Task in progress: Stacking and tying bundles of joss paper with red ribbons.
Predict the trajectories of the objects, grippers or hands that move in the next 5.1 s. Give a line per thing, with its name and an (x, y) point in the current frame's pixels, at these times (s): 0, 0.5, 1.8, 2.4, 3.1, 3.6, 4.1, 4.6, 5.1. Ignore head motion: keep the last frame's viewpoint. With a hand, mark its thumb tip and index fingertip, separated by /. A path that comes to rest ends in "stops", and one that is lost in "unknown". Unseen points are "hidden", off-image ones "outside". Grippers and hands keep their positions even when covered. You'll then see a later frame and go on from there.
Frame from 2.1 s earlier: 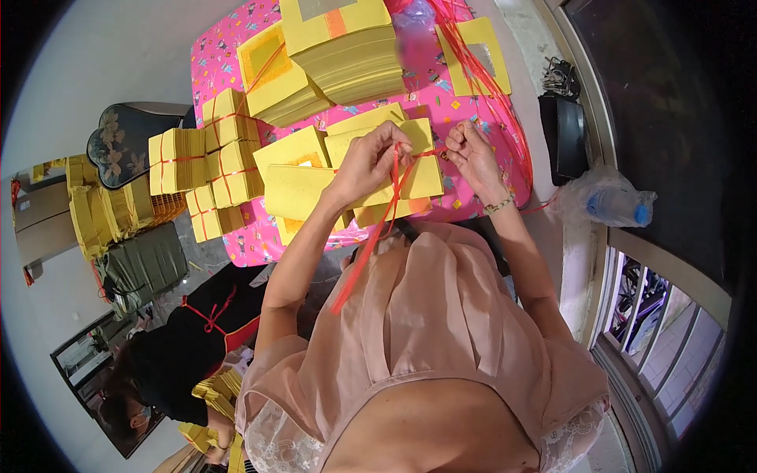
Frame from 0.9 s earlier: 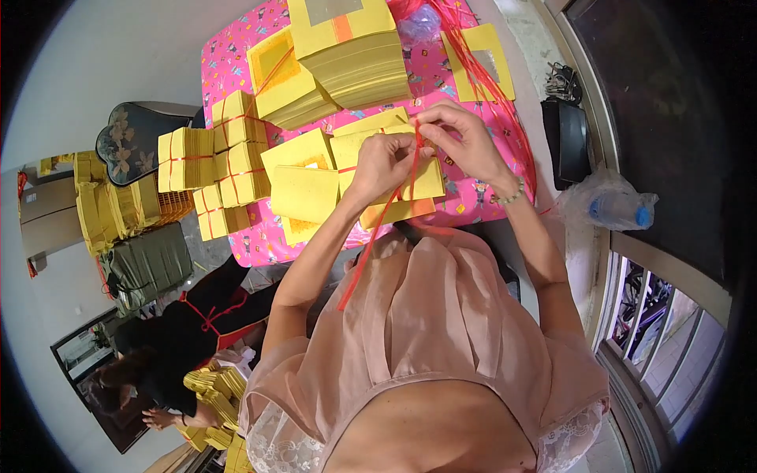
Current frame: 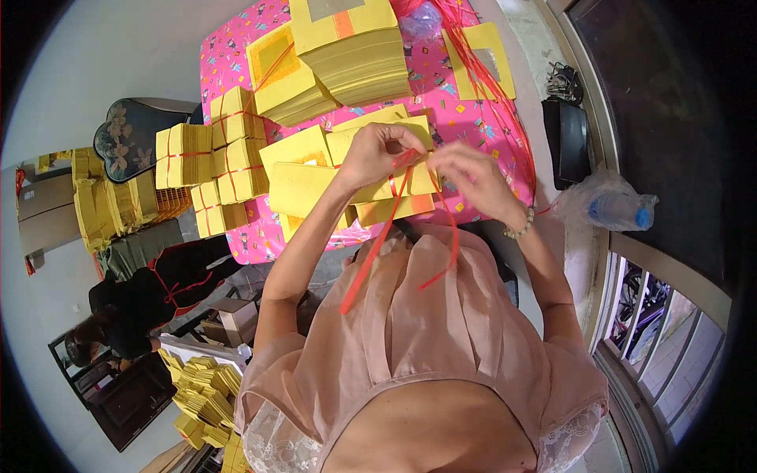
ribbon-tied bundle of yellow joss paper: (383, 161) (387, 162) (389, 158) (375, 147) (387, 154) (388, 153) (388, 153) (354, 152) (294, 183)
left hand: (418, 152)/(421, 153) (417, 154)/(424, 144) (354, 158)/(321, 132) (377, 195)/(326, 162) (368, 167)/(331, 147) (372, 158)/(334, 142) (362, 162)/(339, 158) (273, 218)/(299, 169) (288, 237)/(243, 194)
right hand: (441, 171)/(436, 168) (434, 147)/(427, 135) (444, 145)/(434, 137) (419, 175)/(424, 119) (415, 166)/(426, 122) (405, 123)/(414, 98) (418, 129)/(414, 120) (417, 151)/(411, 118) (356, 195)/(352, 149)

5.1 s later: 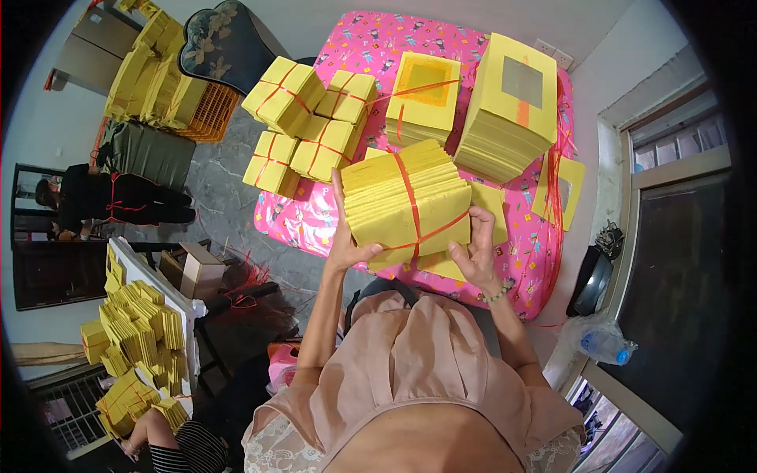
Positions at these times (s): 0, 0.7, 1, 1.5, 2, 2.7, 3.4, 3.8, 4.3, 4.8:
ribbon-tied bundle of yellow joss paper: (407, 202) (381, 202) (376, 205) (375, 207) (375, 208) (374, 208) (377, 203) stops
left hand: (382, 247)/(337, 176) (396, 253)/(328, 219) (347, 220)/(314, 182) (397, 182)/(405, 168) (395, 180)/(400, 172) (396, 178)/(400, 160) (368, 259)/(370, 201) (364, 259)/(384, 240) (364, 260)/(381, 243) (376, 262)/(383, 241)
right hand: (451, 245)/(468, 207) (419, 190)/(422, 173) (397, 188)/(410, 172) (395, 185)/(407, 174) (395, 186)/(409, 175) (389, 188)/(401, 171) (405, 191)/(419, 179) (408, 189)/(419, 177) (404, 190)/(416, 177) (408, 185)/(416, 176)

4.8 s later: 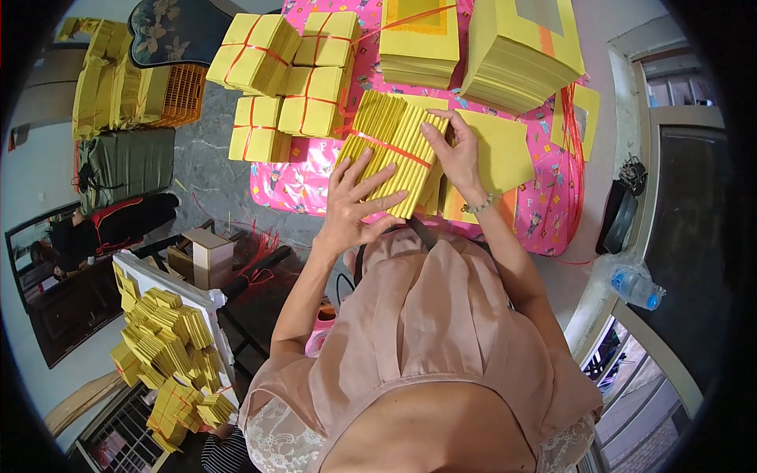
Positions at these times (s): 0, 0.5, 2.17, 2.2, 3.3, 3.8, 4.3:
ribbon-tied bundle of yellow joss paper: (393, 151) (391, 153) (408, 160) (409, 159) (399, 167) stops
left hand: (400, 221)/(405, 196) (402, 225)/(410, 199) (348, 116)/(366, 119) (351, 115)/(367, 119) (364, 183)/(337, 173) stops
right hand: (422, 127)/(428, 115) (427, 129)/(433, 118) (459, 187)/(466, 175) (457, 190)/(465, 177) (381, 135)/(362, 107) stops

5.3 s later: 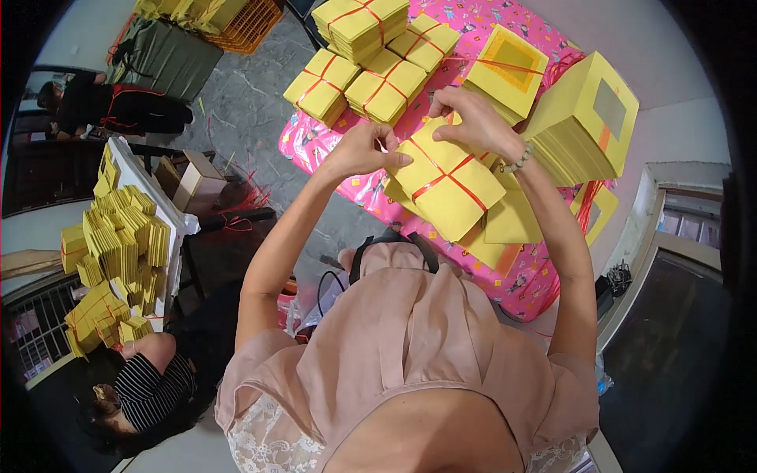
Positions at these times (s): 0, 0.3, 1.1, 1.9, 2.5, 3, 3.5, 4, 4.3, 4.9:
ribbon-tied bundle of yellow joss paper: (444, 177) (444, 178) (436, 175) (434, 175) (317, 104) (304, 85) (301, 79) stops
folded yellow joss paper sheet: hidden hidden hidden hidden (440, 168) (440, 168) (440, 168) (440, 168) (445, 166) (351, 163)
left hand: (408, 164)/(388, 159) (408, 157)/(389, 158) (396, 150)/(381, 152) (405, 168)/(394, 139) (291, 136)/(290, 122) (290, 106)/(281, 108) (293, 97)/(277, 101) (395, 161)/(383, 143) (416, 167)/(410, 144) (315, 165)/(315, 154)
right hand: (439, 136)/(440, 114) (437, 128)/(443, 118) (443, 124)/(443, 106) (472, 216)/(487, 188) (346, 84)/(362, 64) (310, 56)/(319, 46) (335, 65)/(330, 54) (437, 198)/(445, 187) (432, 212)/(445, 192) (462, 214)/(466, 204)

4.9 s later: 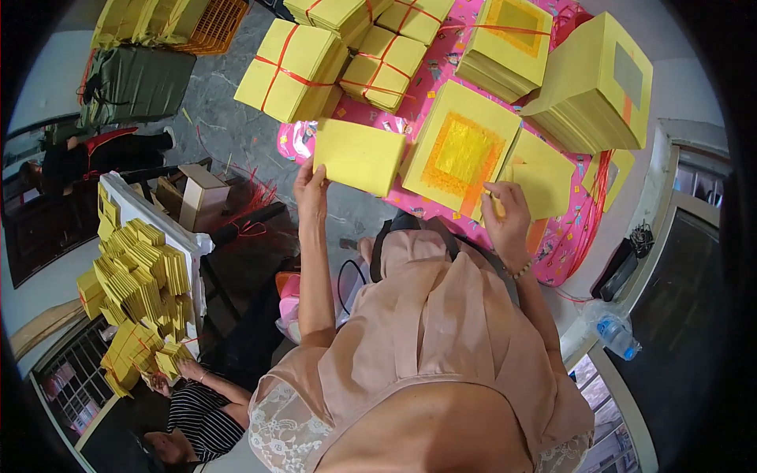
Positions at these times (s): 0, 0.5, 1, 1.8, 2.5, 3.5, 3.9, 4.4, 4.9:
folded yellow joss paper sheet: (538, 181) (538, 181) (524, 180) (544, 218) (567, 233) stops
yellow joss paper sheet with silver foil: hidden hidden (543, 215) (543, 215) (545, 206) (545, 204) (546, 203) (548, 200) (561, 185)
left hand: (321, 164)/(317, 151) (331, 153)/(327, 144) (437, 180)/(445, 158) (493, 236)/(510, 220) (492, 231)/(503, 220) (499, 224)/(495, 218) (499, 222)/(495, 215) (502, 221)/(502, 205) (526, 197)/(544, 171)
right hand: (487, 198)/(490, 187) (527, 218)/(540, 201) (549, 202)/(560, 193) (551, 238)/(552, 237) (520, 245)/(528, 232) (526, 236)/(527, 234) (526, 234)/(528, 234) (530, 229)/(532, 219) (552, 179)/(553, 174)

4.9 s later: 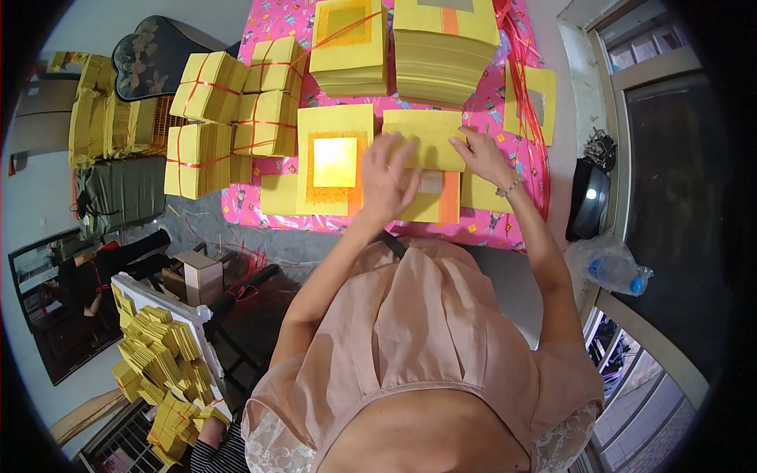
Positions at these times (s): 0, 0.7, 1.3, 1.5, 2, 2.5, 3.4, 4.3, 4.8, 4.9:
yellow joss paper sheet with silver foil: (423, 141) (421, 134) (421, 135) (420, 135) (420, 134) (421, 134) (421, 137) (436, 138) (498, 182) (496, 186)
left hand: (417, 172)/(409, 138) (440, 189)/(438, 152) (441, 193)/(425, 156) stops
right hand: (451, 141)/(457, 136) (432, 123)/(437, 101) (427, 130)/(429, 112) (427, 130)/(429, 113) (429, 125)/(431, 108) (439, 168)/(443, 165) (432, 169)/(440, 159) (467, 153)/(482, 131) (519, 193)/(524, 185) (516, 196)/(521, 188)

